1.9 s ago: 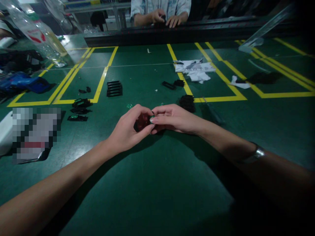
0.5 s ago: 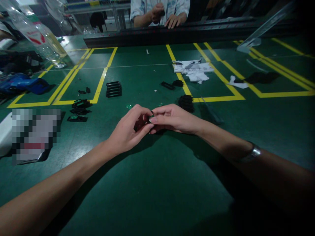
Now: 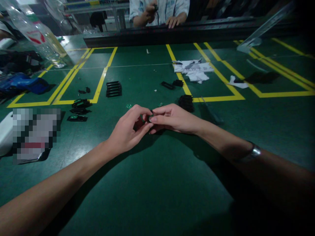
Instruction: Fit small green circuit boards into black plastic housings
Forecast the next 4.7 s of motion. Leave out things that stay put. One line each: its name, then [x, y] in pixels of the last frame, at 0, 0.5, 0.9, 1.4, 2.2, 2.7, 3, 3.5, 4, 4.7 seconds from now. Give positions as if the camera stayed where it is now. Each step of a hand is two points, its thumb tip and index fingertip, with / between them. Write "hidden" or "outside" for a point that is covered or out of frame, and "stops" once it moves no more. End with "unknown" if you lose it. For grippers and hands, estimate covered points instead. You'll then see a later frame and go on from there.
left hand: [152, 127]/[151, 117] [152, 126]/[151, 117] [152, 126]/[151, 117] [152, 126]/[151, 118] [153, 127]/[151, 118] [155, 129]/[157, 115] [155, 127]/[158, 115] [156, 127]/[159, 114] [158, 133]/[158, 113] [155, 129]/[158, 110]
right hand: [150, 122]/[143, 121] [150, 121]/[144, 122] [150, 121]/[144, 122] [149, 122]/[150, 125] [147, 122]/[155, 124] [144, 125]/[150, 130] [145, 124]/[149, 129] [145, 125]/[148, 129] [144, 126]/[149, 130] [145, 125]/[152, 130]

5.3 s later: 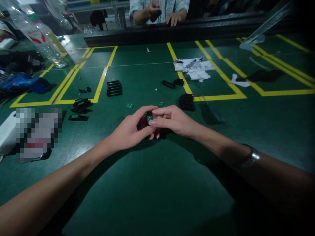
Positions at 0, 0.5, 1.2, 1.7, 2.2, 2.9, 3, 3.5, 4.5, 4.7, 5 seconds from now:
black plastic housing: [149, 117] [149, 118] [149, 118] [145, 114] [147, 114] hidden hidden hidden [158, 132] stops
left hand: [156, 129]/[159, 110] [158, 128]/[159, 107] [148, 115]/[156, 107] [144, 113]/[151, 106] [146, 113]/[153, 105] [149, 112]/[157, 106] [155, 118]/[163, 112] [157, 127]/[165, 118] [160, 137]/[164, 109] [161, 140]/[166, 112] [163, 141]/[167, 113]
right hand: [146, 124]/[154, 129] [148, 113]/[150, 129] [148, 111]/[149, 125] [145, 110]/[145, 123] [147, 111]/[145, 121] [152, 111]/[142, 118] [159, 116]/[145, 121] [159, 126]/[145, 125] [166, 136]/[152, 135] [165, 135]/[156, 139] [165, 135]/[155, 140]

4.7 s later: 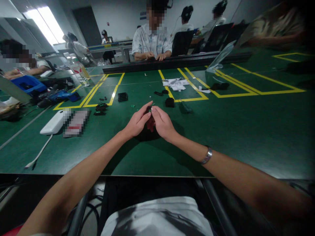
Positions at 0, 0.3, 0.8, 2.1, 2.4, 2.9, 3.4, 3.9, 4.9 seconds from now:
left hand: [151, 113]/[154, 103] [151, 114]/[154, 103] [151, 114]/[154, 103] [150, 109]/[155, 108] [149, 110]/[154, 108] [148, 110]/[153, 108] [148, 110]/[152, 108] [147, 108]/[153, 107] [148, 108]/[148, 115]
right hand: [151, 108]/[148, 115] [151, 108]/[148, 115] [152, 108]/[148, 115] [151, 108]/[146, 114] [151, 108]/[145, 112] [152, 109]/[144, 110] [150, 108]/[142, 109] [150, 107]/[146, 114] [149, 107]/[150, 116]

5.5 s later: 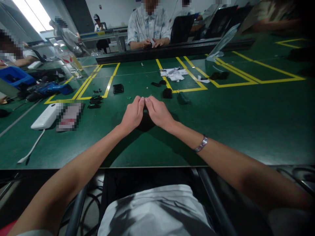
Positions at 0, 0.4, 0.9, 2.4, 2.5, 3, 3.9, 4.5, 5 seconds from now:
left hand: [144, 98]/[143, 107] [145, 99]/[144, 107] [144, 99]/[146, 103] [143, 98]/[146, 97] [143, 98]/[146, 96] [148, 103]/[150, 98] [147, 105]/[151, 101] [144, 107]/[147, 97] [144, 108]/[147, 98]
right hand: [145, 98]/[148, 107] [145, 99]/[142, 103] [145, 98]/[138, 99] [145, 98]/[138, 96] [145, 98]/[138, 95] [148, 95]/[143, 94] [148, 96]/[149, 97] [145, 101]/[146, 101] [144, 100]/[146, 102]

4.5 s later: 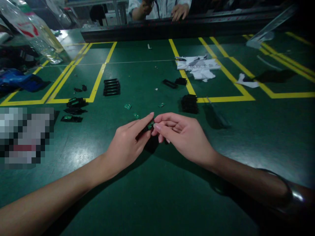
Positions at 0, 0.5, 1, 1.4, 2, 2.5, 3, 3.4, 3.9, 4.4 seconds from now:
left hand: [149, 131]/[156, 115] [151, 134]/[156, 117] [150, 131]/[156, 115] [150, 130]/[156, 115] [153, 132]/[158, 118] [154, 133]/[159, 122] [153, 133]/[158, 121] [151, 134]/[158, 122] [155, 133]/[160, 125] [152, 130]/[158, 124]
right hand: [154, 126]/[154, 124] [152, 126]/[156, 127] [153, 123]/[155, 126] [153, 122]/[156, 126] [155, 125]/[155, 128] [157, 124]/[160, 127] [158, 123]/[161, 130] [158, 124]/[161, 131] [156, 127]/[159, 132] [166, 123]/[166, 128]

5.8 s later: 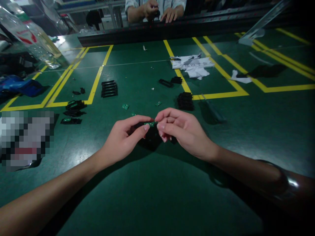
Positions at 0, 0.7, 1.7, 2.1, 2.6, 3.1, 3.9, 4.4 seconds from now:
left hand: [150, 126]/[154, 121] [149, 126]/[154, 120] [146, 132]/[154, 122] [147, 132]/[156, 122] [146, 131]/[155, 121] [146, 132]/[155, 122] [150, 132]/[154, 122] [147, 124]/[158, 122]
right hand: [156, 125]/[157, 122] [151, 127]/[154, 127] stops

